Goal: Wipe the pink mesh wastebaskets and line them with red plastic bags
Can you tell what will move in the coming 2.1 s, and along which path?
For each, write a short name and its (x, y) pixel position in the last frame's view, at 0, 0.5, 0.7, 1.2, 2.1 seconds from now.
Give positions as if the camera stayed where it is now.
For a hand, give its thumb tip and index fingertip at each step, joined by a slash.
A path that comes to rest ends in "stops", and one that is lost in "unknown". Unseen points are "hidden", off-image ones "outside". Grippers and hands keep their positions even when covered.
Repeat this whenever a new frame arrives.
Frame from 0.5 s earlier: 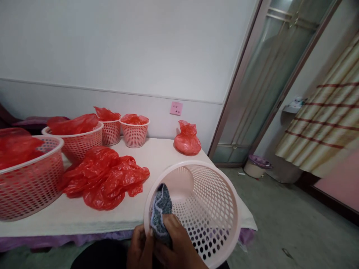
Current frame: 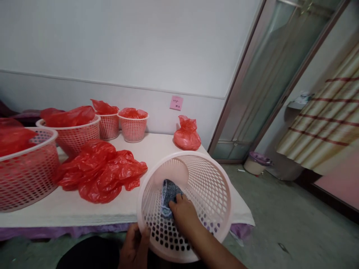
pink mesh wastebasket: (184, 203) (190, 220) (187, 218) (185, 223) (192, 207)
blue-gray cleaning cloth: (170, 197) (167, 203) (157, 209) (164, 233) (162, 213)
left hand: (148, 226)/(147, 224) (144, 233)/(146, 230) (140, 223)/(139, 218) (137, 200)/(137, 195) (149, 199)/(148, 191)
right hand: (176, 210)/(171, 208) (175, 214)/(165, 203) (160, 240)/(151, 229) (178, 247)/(173, 246) (156, 251)/(156, 222)

